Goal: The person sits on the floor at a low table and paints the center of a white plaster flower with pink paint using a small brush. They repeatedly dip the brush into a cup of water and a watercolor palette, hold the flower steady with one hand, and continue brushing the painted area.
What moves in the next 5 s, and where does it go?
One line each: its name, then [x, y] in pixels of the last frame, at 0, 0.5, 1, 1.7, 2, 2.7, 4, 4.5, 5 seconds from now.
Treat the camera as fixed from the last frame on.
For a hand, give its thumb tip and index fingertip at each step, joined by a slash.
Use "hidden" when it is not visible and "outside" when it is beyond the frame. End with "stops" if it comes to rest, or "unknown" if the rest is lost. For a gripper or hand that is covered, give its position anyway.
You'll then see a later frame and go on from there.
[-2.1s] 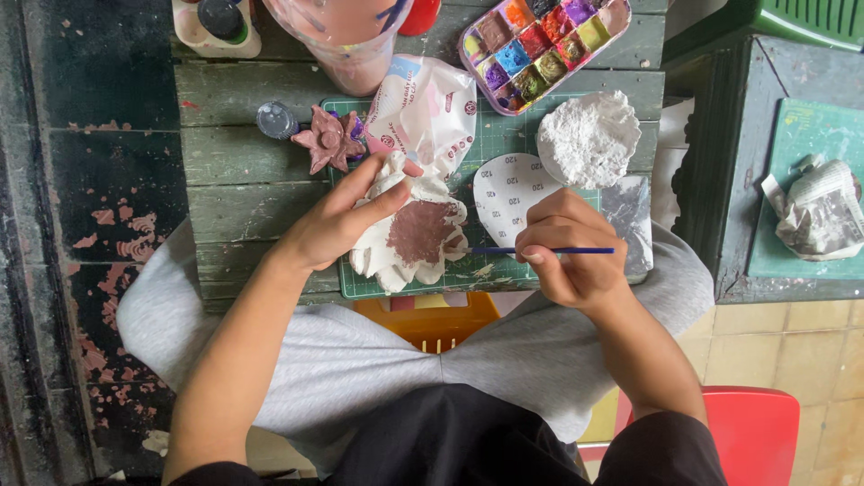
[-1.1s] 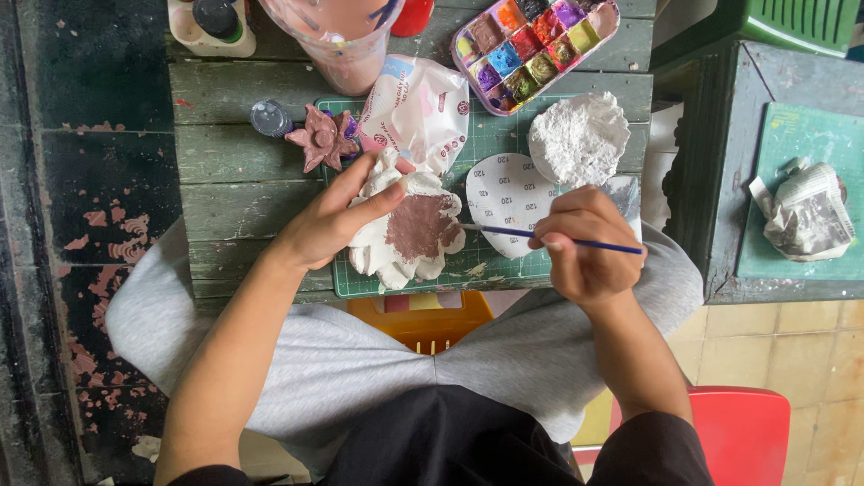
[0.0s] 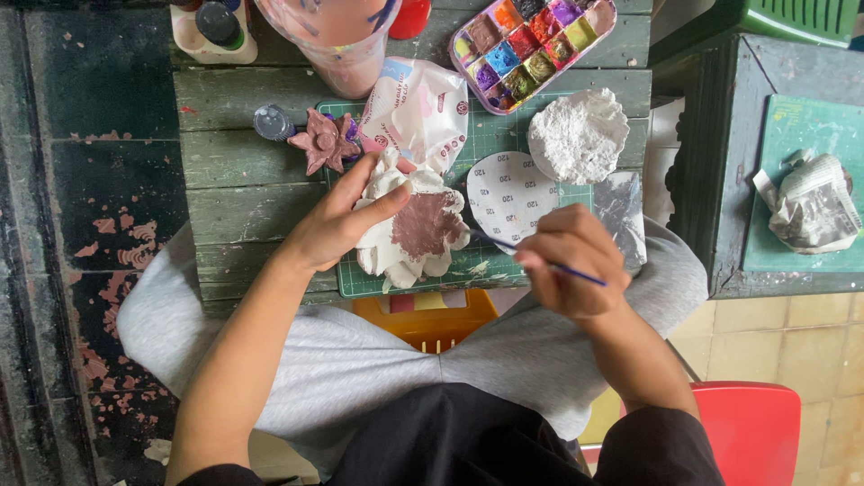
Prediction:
blue-handled paintbrush: [535, 257] [545, 260] [583, 217] [548, 20] [515, 72] [540, 37] [541, 265] [538, 266] [528, 265]
right hand: [516, 246]/[529, 243] [530, 244]/[539, 240] [591, 202]/[588, 200] [571, 2]/[571, 5] [507, 62]/[515, 61] [545, 25]/[547, 31] [534, 261]/[533, 256] [530, 261]/[532, 255] [523, 256]/[528, 250]

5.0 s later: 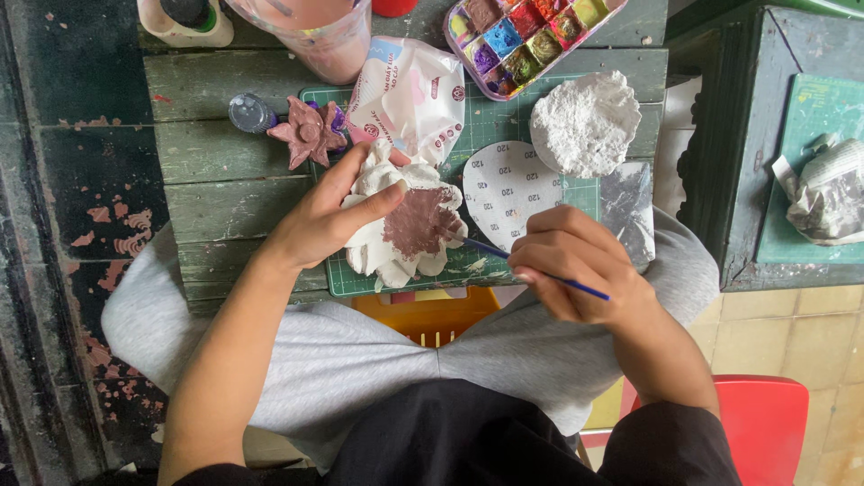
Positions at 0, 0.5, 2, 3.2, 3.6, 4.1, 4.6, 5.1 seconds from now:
blue-handled paintbrush: [527, 265] [540, 262] [599, 217] outside outside [527, 7] outside [488, 216]
left hand: [398, 193]/[406, 162] [399, 194]/[405, 158] [401, 189]/[405, 165] [427, 289]/[390, 193] [403, 275]/[387, 193] [394, 279]/[383, 192] [376, 277]/[373, 196] [358, 257]/[368, 160]
right hand: [522, 255]/[527, 250] [538, 248]/[540, 245] [615, 212]/[611, 202] outside outside [515, 7]/[519, 1] outside [508, 212]/[500, 208]

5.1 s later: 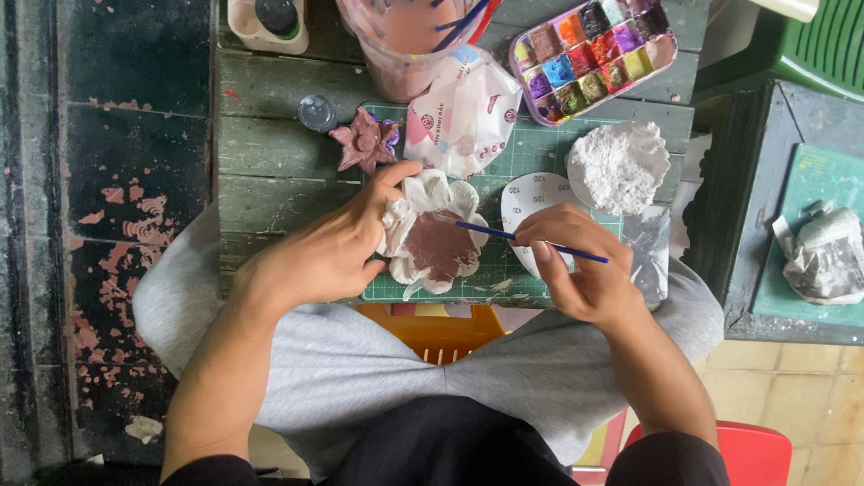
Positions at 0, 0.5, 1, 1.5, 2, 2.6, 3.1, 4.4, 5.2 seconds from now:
blue-handled paintbrush: [521, 239] [539, 228] [522, 246] [519, 246] [525, 242] [673, 129] [583, 87] [583, 207] [483, 253]
right hand: [540, 237]/[533, 232] [554, 228]/[546, 227] [537, 242]/[533, 240] [531, 245]/[525, 241] [530, 248]/[526, 240] [687, 130]/[666, 128] [582, 90]/[586, 85] [605, 208]/[600, 202] [497, 263]/[493, 249]

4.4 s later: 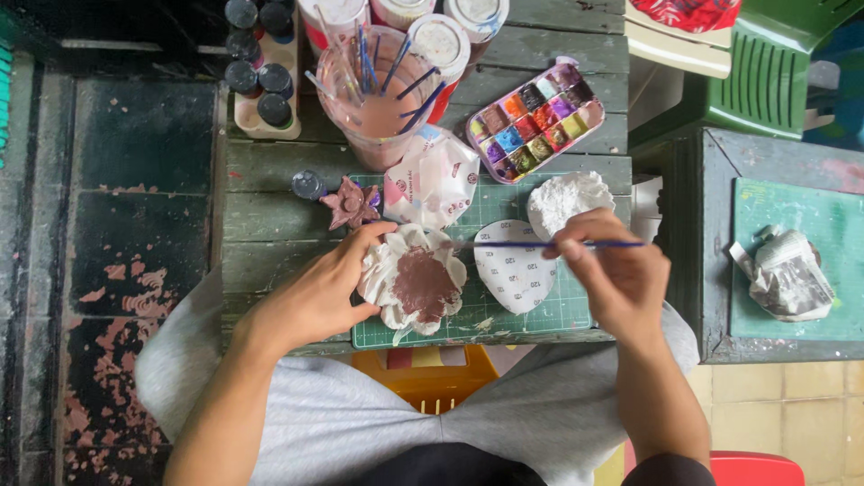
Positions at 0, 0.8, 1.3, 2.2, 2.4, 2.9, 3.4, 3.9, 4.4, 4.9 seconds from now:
blue-handled paintbrush: [547, 244] [463, 293] [462, 294] [487, 291] [485, 269] [506, 244] [488, 266] [486, 276] [474, 309] [465, 307]
right hand: [566, 244]/[561, 239] [478, 301]/[472, 288] [480, 302]/[471, 295] [495, 294]/[488, 288] [500, 277]/[494, 269] [519, 248]/[512, 245] [501, 268]/[497, 263] [502, 283]/[498, 277] [489, 321]/[473, 305] [479, 336]/[465, 309]

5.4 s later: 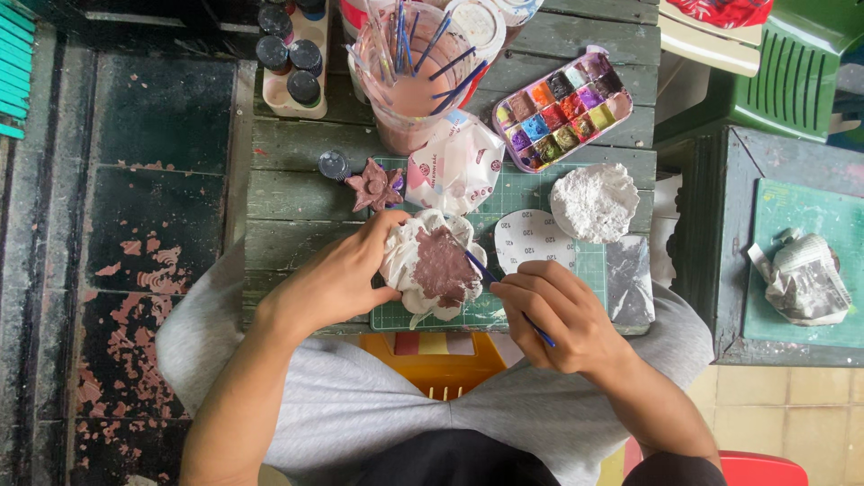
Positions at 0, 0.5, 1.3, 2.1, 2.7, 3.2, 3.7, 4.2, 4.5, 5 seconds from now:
blue-handled paintbrush: [499, 288] [497, 276] [497, 286] [498, 278] [498, 278] [495, 282] [492, 285] [573, 144] [443, 77] [610, 46]
right hand: [512, 307]/[501, 281] [503, 287]/[495, 267] [506, 300]/[494, 281] [503, 289]/[498, 273] [504, 290]/[499, 275] [500, 293]/[495, 278] [498, 297]/[492, 281] [597, 152]/[595, 149] [441, 68]/[455, 70] [679, 31]/[644, 44]

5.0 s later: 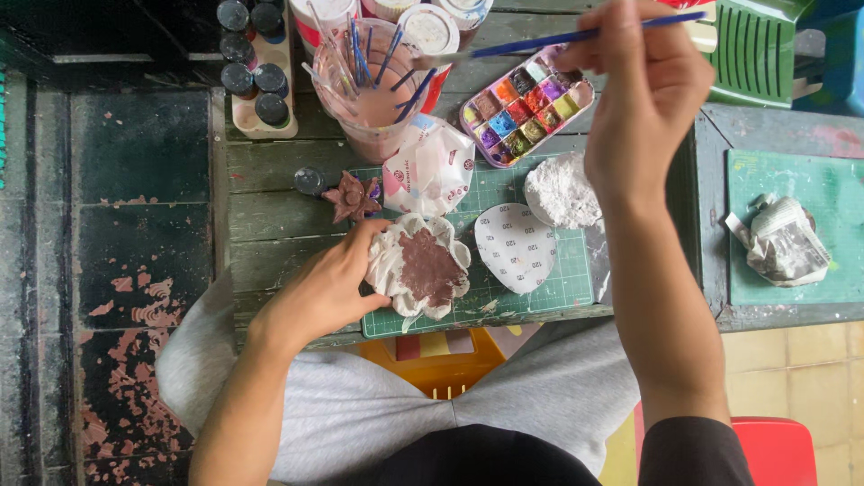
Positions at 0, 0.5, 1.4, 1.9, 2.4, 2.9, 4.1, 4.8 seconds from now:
blue-handled paintbrush: [560, 39] [555, 97] [522, 93] [534, 80] [505, 85] [555, 74] [531, 86] [531, 86]
right hand: [621, 19]/[591, 35] [573, 80]/[572, 86] [526, 76]/[533, 81] [531, 69]/[537, 75] [490, 78]/[510, 92] [573, 30]/[560, 52] [544, 77]/[546, 89] [542, 81]/[546, 91]

